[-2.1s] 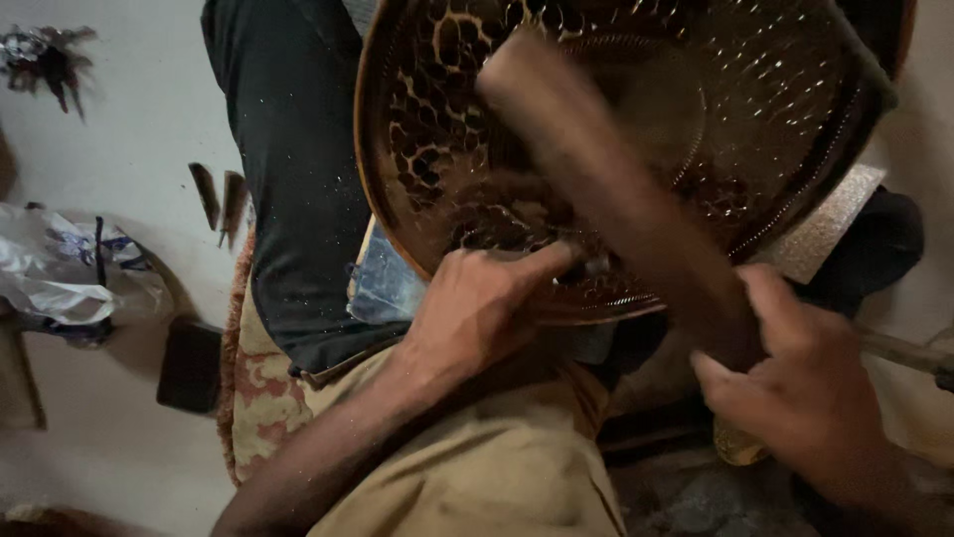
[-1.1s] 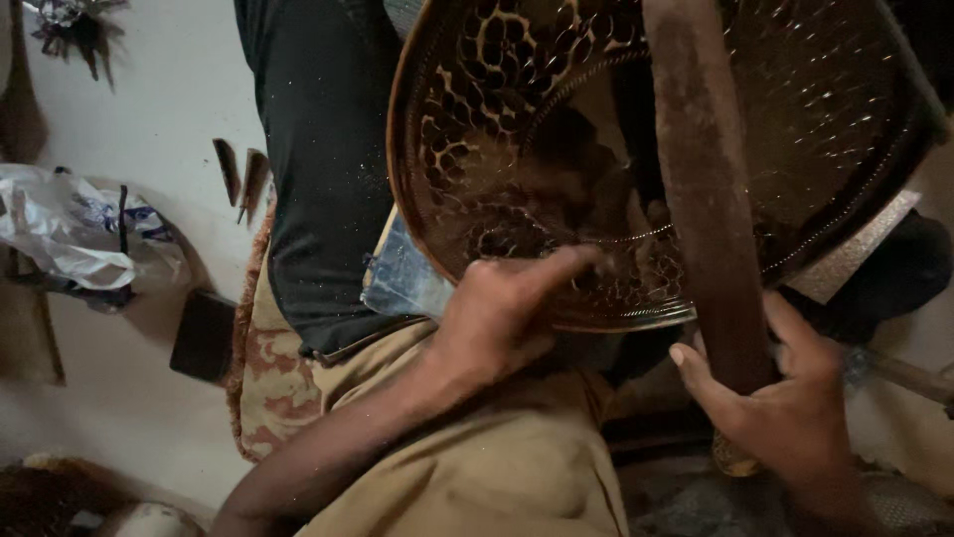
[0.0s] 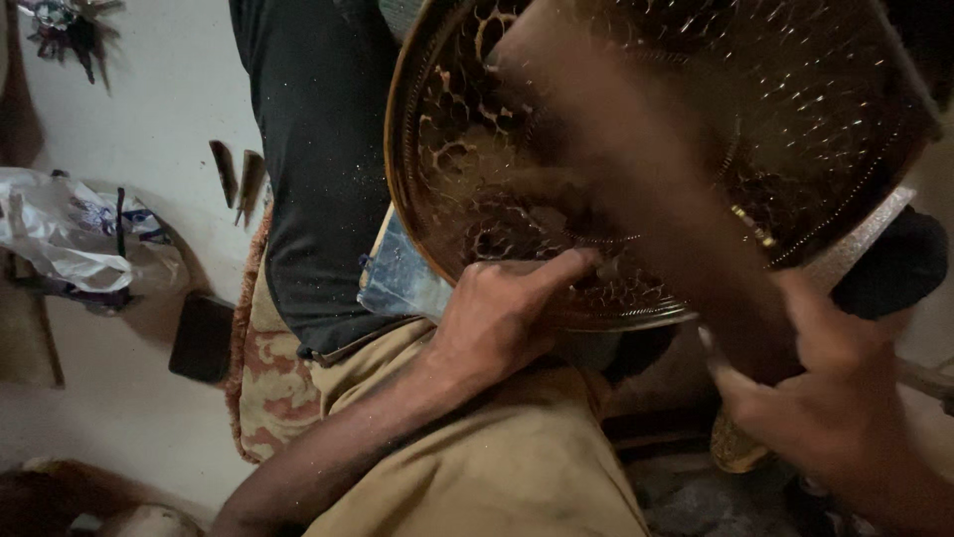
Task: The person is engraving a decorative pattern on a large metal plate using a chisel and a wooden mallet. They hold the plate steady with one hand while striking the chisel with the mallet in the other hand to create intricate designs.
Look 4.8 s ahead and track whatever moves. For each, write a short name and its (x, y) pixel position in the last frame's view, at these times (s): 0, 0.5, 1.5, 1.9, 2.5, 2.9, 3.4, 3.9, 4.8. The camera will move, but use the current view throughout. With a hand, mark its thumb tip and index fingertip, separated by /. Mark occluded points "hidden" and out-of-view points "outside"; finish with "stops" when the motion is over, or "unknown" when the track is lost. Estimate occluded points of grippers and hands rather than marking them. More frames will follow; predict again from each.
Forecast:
wooden stick mallet: (656, 194) (717, 164) (631, 226) (753, 199) (776, 206) (762, 450) (850, 462) (792, 364) outside
small dark metal chisel: (599, 265) (600, 268) (603, 273) (604, 275) (407, 152) (254, 57) (213, 116) (224, 132) (558, 189)
large engraved metal plate: (641, 134) (641, 134) (641, 134) (641, 134) (641, 134) (641, 134) (641, 134) (641, 134) (624, 113)
left hand: (556, 318)/(591, 254) (555, 324)/(583, 255) (558, 313)/(591, 257) (563, 311)/(590, 255) (531, 298)/(564, 256) (294, 64)/(269, 26) (248, 108)/(230, 77) (240, 117)/(246, 93) (532, 223)/(547, 162)
right hand: (716, 370)/(734, 294) (698, 313)/(744, 253) (698, 377)/(716, 321) (683, 338)/(698, 315) (661, 341)/(685, 314) (605, 347)/(609, 365) (630, 361)/(596, 353) (619, 328)/(623, 327) (765, 224)/(794, 228)

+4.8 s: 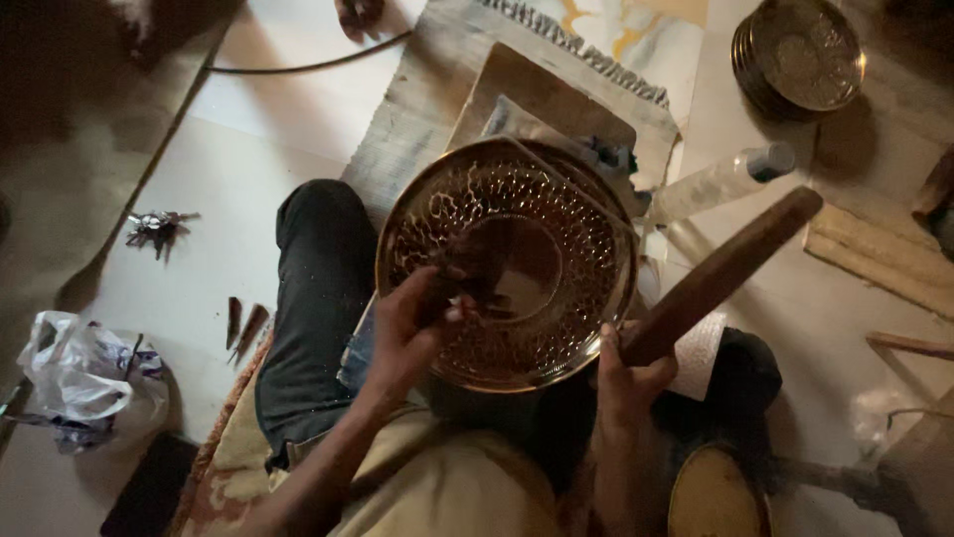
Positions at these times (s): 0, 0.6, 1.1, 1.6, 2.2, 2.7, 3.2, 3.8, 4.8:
wooden stick mallet: (715, 279) (679, 329) (604, 311) (490, 324) (478, 292) (479, 299) (475, 307) (504, 255) (484, 283)
small dark metal chisel: (465, 291) (456, 306) (473, 331) hidden hidden hidden hidden (472, 332) (471, 336)
left hand: (452, 314)/(456, 275) (452, 340)/(467, 289) (468, 352)/(471, 326) (466, 348)/(469, 327) (457, 354)/(471, 327) (461, 355)/(472, 321) (464, 357)/(473, 326) (458, 355)/(474, 323) (453, 360)/(475, 325)
right hand: (607, 325)/(626, 327) (577, 351)/(593, 356) (555, 413)/(578, 396) (560, 394)/(572, 348) (557, 379)/(563, 316) (553, 381)/(563, 321) (557, 394)/(560, 350) (547, 378)/(560, 334) (543, 372)/(557, 330)

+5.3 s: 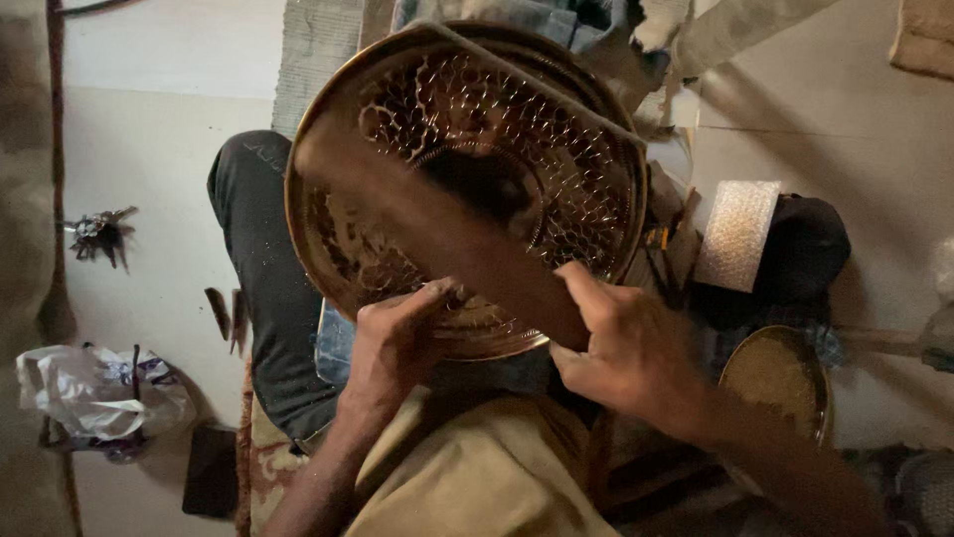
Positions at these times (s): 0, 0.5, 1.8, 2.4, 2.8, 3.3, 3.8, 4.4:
wooden stick mallet: (447, 239) (447, 238) (583, 264) (534, 279) (525, 291) (552, 273) (610, 269) (555, 276)
small dark metal chisel: (452, 295) (454, 298) (465, 280) (466, 309) (464, 314) (467, 313) (468, 315) (473, 318)
left hand: (440, 324)/(457, 282) (441, 327)/(456, 282) (440, 327)/(463, 254) (443, 331)/(461, 294) (444, 334)/(466, 294) (440, 335)/(468, 293) (437, 343)/(468, 300) (439, 345)/(475, 292)
right hand: (546, 338)/(559, 280) (532, 335)/(546, 274) (524, 400)/(543, 379) (534, 379)/(564, 355) (580, 372)/(591, 341) (562, 351)/(574, 331) (551, 357)/(559, 343) (554, 376)/(571, 355)

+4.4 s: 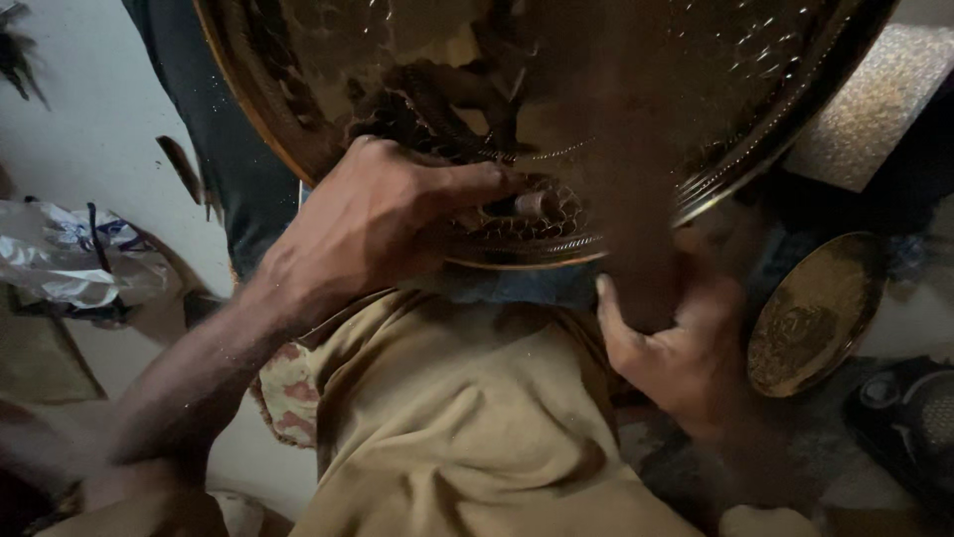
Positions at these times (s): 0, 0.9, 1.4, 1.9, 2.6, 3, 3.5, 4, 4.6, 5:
wooden stick mallet: (641, 149) (609, 139) (724, 159) (611, 186) (644, 159) (578, 153) (627, 109) (688, 97) (843, 194) (603, 147)
small dark metal chisel: (516, 204) (522, 207) (517, 210) (523, 215) (515, 189) (497, 185) (503, 186) stops
left hand: (465, 237)/(524, 166) (464, 239)/(524, 174) (481, 220)/(546, 172) (468, 216)/(523, 191) (434, 228)/(517, 162) (451, 233)/(509, 142) (458, 220)/(508, 148) (443, 209)/(514, 155) (444, 206)/(520, 154) (450, 210)/(520, 153)
right hand: (614, 287)/(643, 263) (610, 282)/(629, 267) (605, 290)/(629, 273) (593, 303)/(627, 287) (575, 312)/(603, 297) (608, 284)/(634, 250) (607, 274)/(633, 238) (600, 277)/(626, 261) (600, 277)/(624, 259) (603, 288)/(622, 270)

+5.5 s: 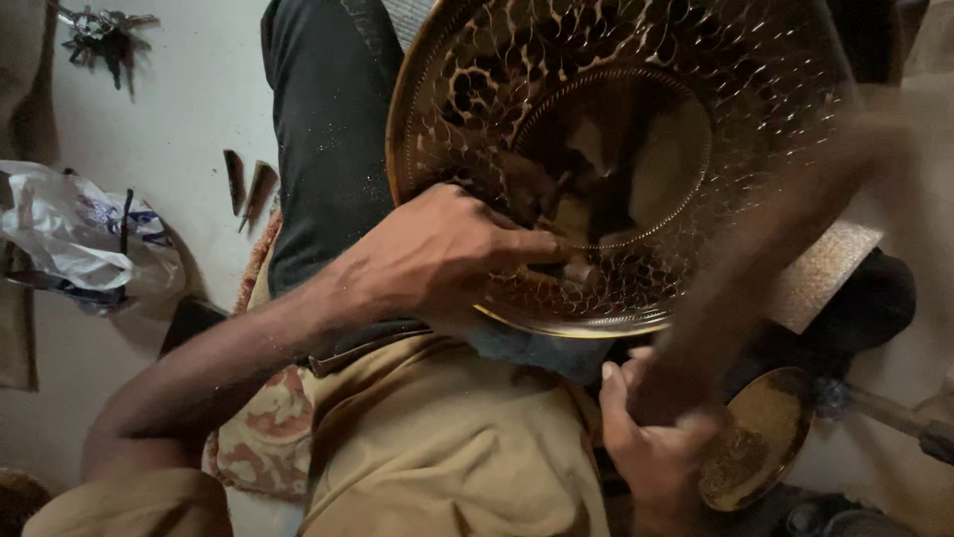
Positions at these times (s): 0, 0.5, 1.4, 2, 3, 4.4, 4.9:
wooden stick mallet: (760, 268) (762, 253) (782, 373) (754, 294) (646, 268) (698, 296) (756, 273)
small dark metal chisel: (560, 270) (564, 236) (566, 285) (567, 287) (568, 299) (569, 300) (577, 295)
left hand: (510, 279)/(569, 241) (520, 283)/(583, 219) (528, 278)/(604, 267) (533, 286)/(603, 280) (524, 255)/(539, 258) (558, 260)/(582, 263) (563, 271)/(621, 266)
right hand: (611, 369)/(628, 367) (604, 366)/(631, 358) (596, 373)/(635, 358) (591, 364)/(620, 352) (580, 381)/(603, 387) (587, 388)/(627, 371) (585, 398)/(595, 386)

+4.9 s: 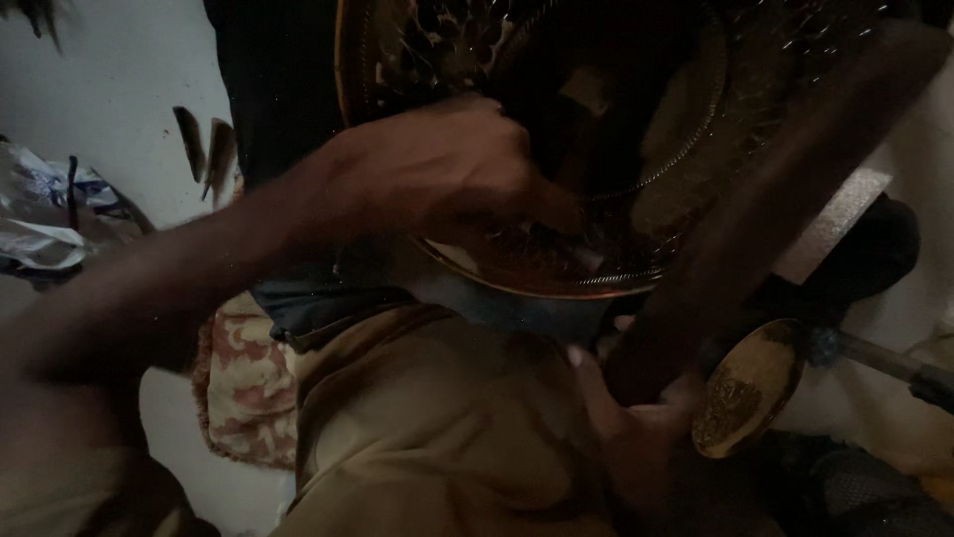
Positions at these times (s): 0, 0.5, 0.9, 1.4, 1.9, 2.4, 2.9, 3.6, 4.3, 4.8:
wooden stick mallet: (768, 216) (654, 200) (793, 348) (788, 324) (773, 285) (785, 347) (734, 296) (655, 275) (644, 242) (632, 300)
left hand: (553, 223)/(619, 213) (527, 226)/(584, 201) (517, 219)/(590, 203) (526, 221)/(590, 210) (518, 217)/(578, 208) (534, 227)/(590, 215) (489, 184)/(580, 219) (524, 199)/(592, 218) (502, 193)/(576, 217) (517, 180)/(584, 222)
right hand: (581, 360)/(591, 347) (581, 336)/(605, 339) (593, 336)/(652, 323) (596, 336)/(628, 326) (588, 331)/(606, 331) (593, 340)/(638, 312) (588, 321)/(621, 315) (582, 333)/(598, 337) (584, 322)/(599, 332) (589, 316)/(618, 312)

